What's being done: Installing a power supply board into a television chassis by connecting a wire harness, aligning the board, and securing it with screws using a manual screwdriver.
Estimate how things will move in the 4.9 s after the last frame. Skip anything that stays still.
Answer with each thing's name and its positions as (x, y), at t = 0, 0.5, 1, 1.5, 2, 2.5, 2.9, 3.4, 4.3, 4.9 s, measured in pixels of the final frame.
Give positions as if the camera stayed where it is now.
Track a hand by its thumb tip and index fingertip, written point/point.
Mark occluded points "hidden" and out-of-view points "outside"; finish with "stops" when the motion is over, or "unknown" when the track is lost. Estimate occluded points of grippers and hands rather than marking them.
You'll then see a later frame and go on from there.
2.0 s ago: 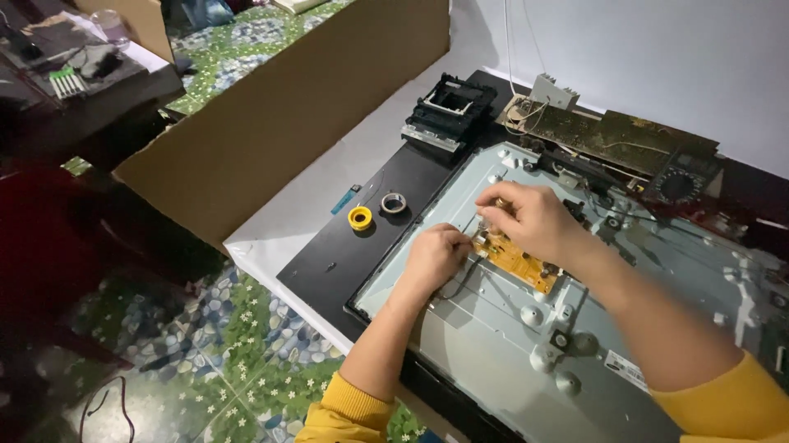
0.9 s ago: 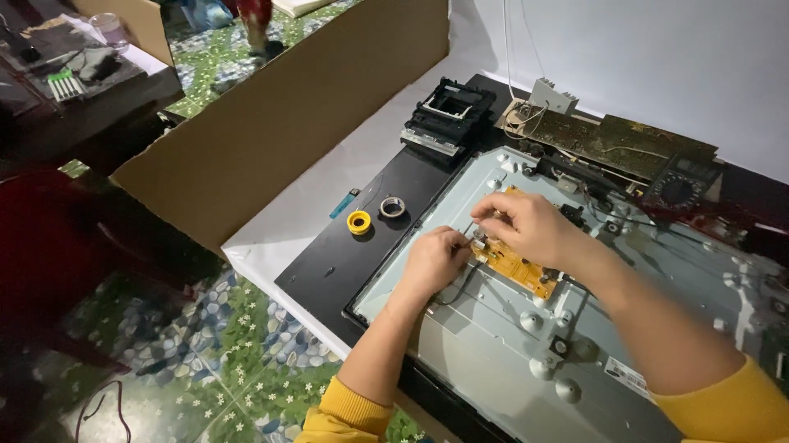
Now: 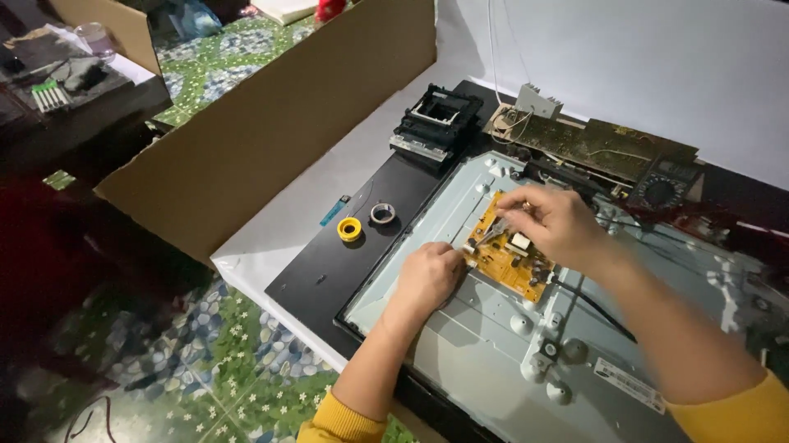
clear-handled screwdriver with brass cap: (499, 220) (499, 221) (494, 231) (494, 234) (487, 234) (488, 233) (487, 232) (483, 224) stops
right hand: (510, 213)/(500, 205) (511, 213)/(500, 208) (496, 230)/(489, 213) (496, 232)/(494, 213) (485, 234)/(483, 219) (483, 233)/(482, 219) (478, 233)/(478, 220) (474, 224)/(476, 211) (478, 232)/(473, 214) (476, 232)/(472, 216)

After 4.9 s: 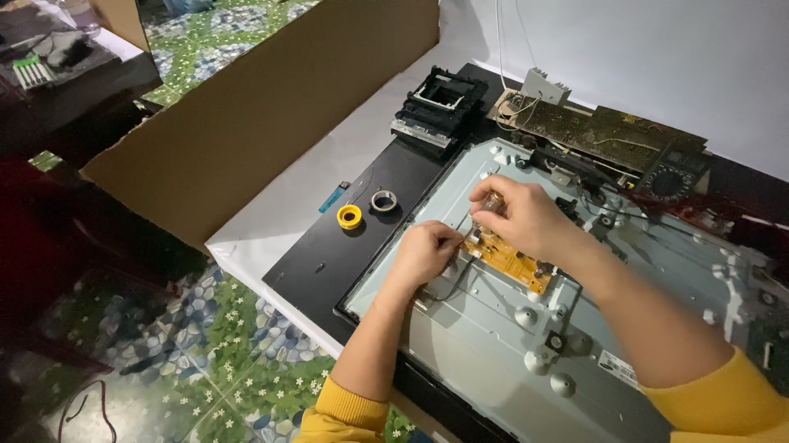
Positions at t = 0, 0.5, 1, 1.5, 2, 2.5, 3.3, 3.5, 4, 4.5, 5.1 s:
clear-handled screwdriver with brass cap: (486, 210) (485, 211) (485, 211) (484, 209) (482, 206) (483, 205) (476, 206) (474, 206) (481, 209) (483, 206) (471, 217)
right hand: (478, 219)/(475, 202) (478, 219)/(474, 203) (478, 220)/(474, 204) (476, 218)/(473, 201) (469, 212)/(471, 197) (475, 212)/(471, 200) (471, 217)/(465, 200) (463, 217)/(465, 193) (472, 198)/(470, 193) (471, 204)/(471, 194) (470, 224)/(454, 209)

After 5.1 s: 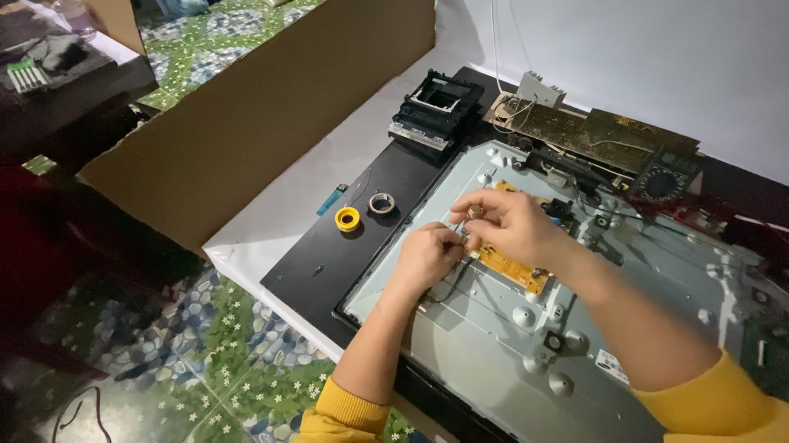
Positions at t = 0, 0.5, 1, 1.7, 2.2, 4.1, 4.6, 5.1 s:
right hand: (470, 226)/(454, 211) (462, 224)/(456, 210) (463, 216)/(465, 199) (468, 221)/(460, 206) (474, 224)/(457, 212) outside unknown

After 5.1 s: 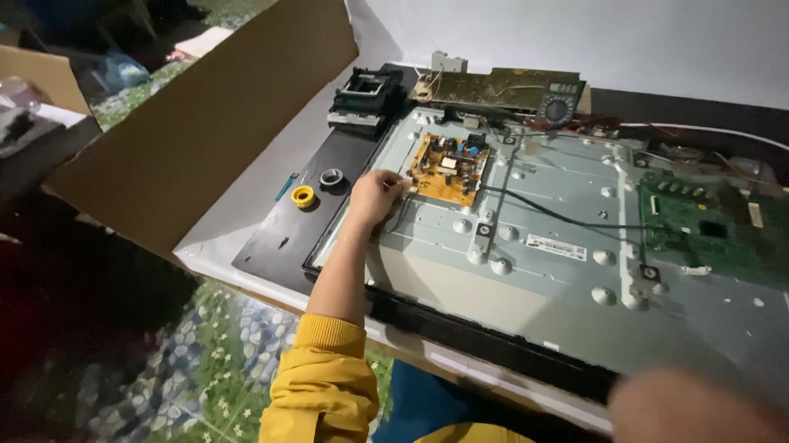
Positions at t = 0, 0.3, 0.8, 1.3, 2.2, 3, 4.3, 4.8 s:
clear-handled screwdriver with brass cap: hidden (545, 159) (426, 152) (420, 146) (410, 149) (411, 151) (520, 149) (521, 154)
left hand: (400, 190)/(398, 182) (397, 193)/(395, 191) (402, 198)/(400, 191) (403, 198)/(400, 191) (406, 196)/(400, 189) (406, 186)/(406, 184) (458, 199)/(458, 205) (476, 210)/(476, 217)
right hand: (534, 333)/(536, 259) (521, 189)/(536, 122) (417, 157)/(416, 149) (412, 153)/(410, 139) (395, 157)/(407, 146) (403, 159)/(399, 147) (510, 155)/(510, 142) (515, 153)/(520, 141)

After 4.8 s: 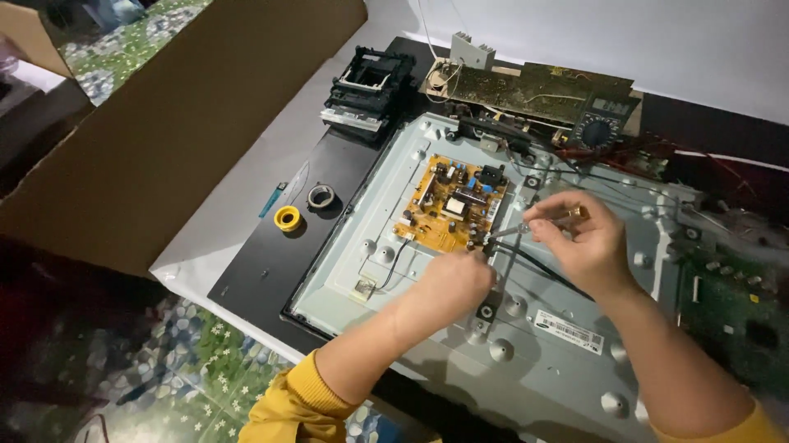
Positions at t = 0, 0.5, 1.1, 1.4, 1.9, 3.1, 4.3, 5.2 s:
clear-handled screwdriver with brass cap: (538, 224) (530, 226) (544, 222) (541, 223) (536, 224) (528, 229) (526, 232) (517, 237)
left hand: (476, 274)/(476, 282) (475, 272)/(471, 274) (474, 263)/(467, 260) (473, 258)/(466, 264) (473, 260)/(466, 264) (471, 260)/(462, 266) (465, 256)/(453, 266) (464, 264)/(454, 271)
right hand: (530, 222)/(538, 208) (523, 222)/(530, 210) (537, 219)/(547, 205) (534, 219)/(543, 207) (530, 219)/(537, 210) (523, 228)/(528, 215) (518, 231)/(523, 219) (510, 238)/(514, 223)

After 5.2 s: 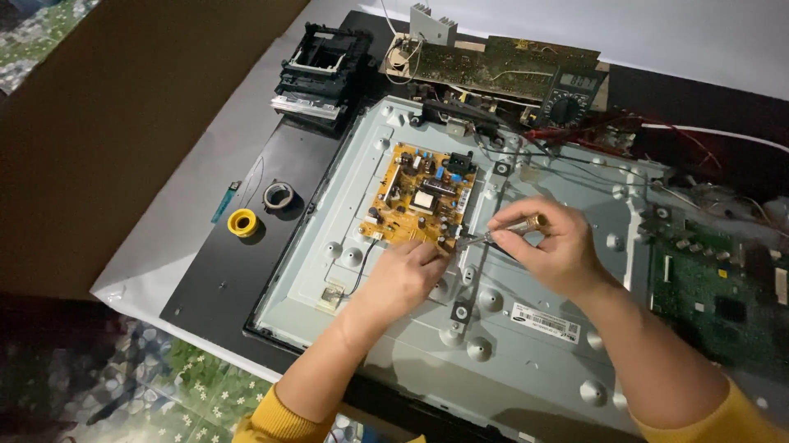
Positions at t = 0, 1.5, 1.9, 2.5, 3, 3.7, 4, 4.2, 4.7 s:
clear-handled screwdriver with brass cap: (503, 231) (495, 238) (495, 237) (494, 241) (491, 243) (489, 244) (489, 243) stops
left hand: (447, 263)/(436, 271) (441, 265)/(445, 257) (443, 261)/(442, 257) (442, 256)/(433, 268) (441, 266)/(440, 261) stops
right hand: (496, 233)/(499, 216) (488, 242)/(491, 225) (488, 242)/(489, 224) (485, 242)/(488, 228) (484, 245)/(489, 230) (484, 248)/(488, 236) (483, 247)/(488, 234) (483, 248)/(486, 235) (478, 247)/(478, 227)

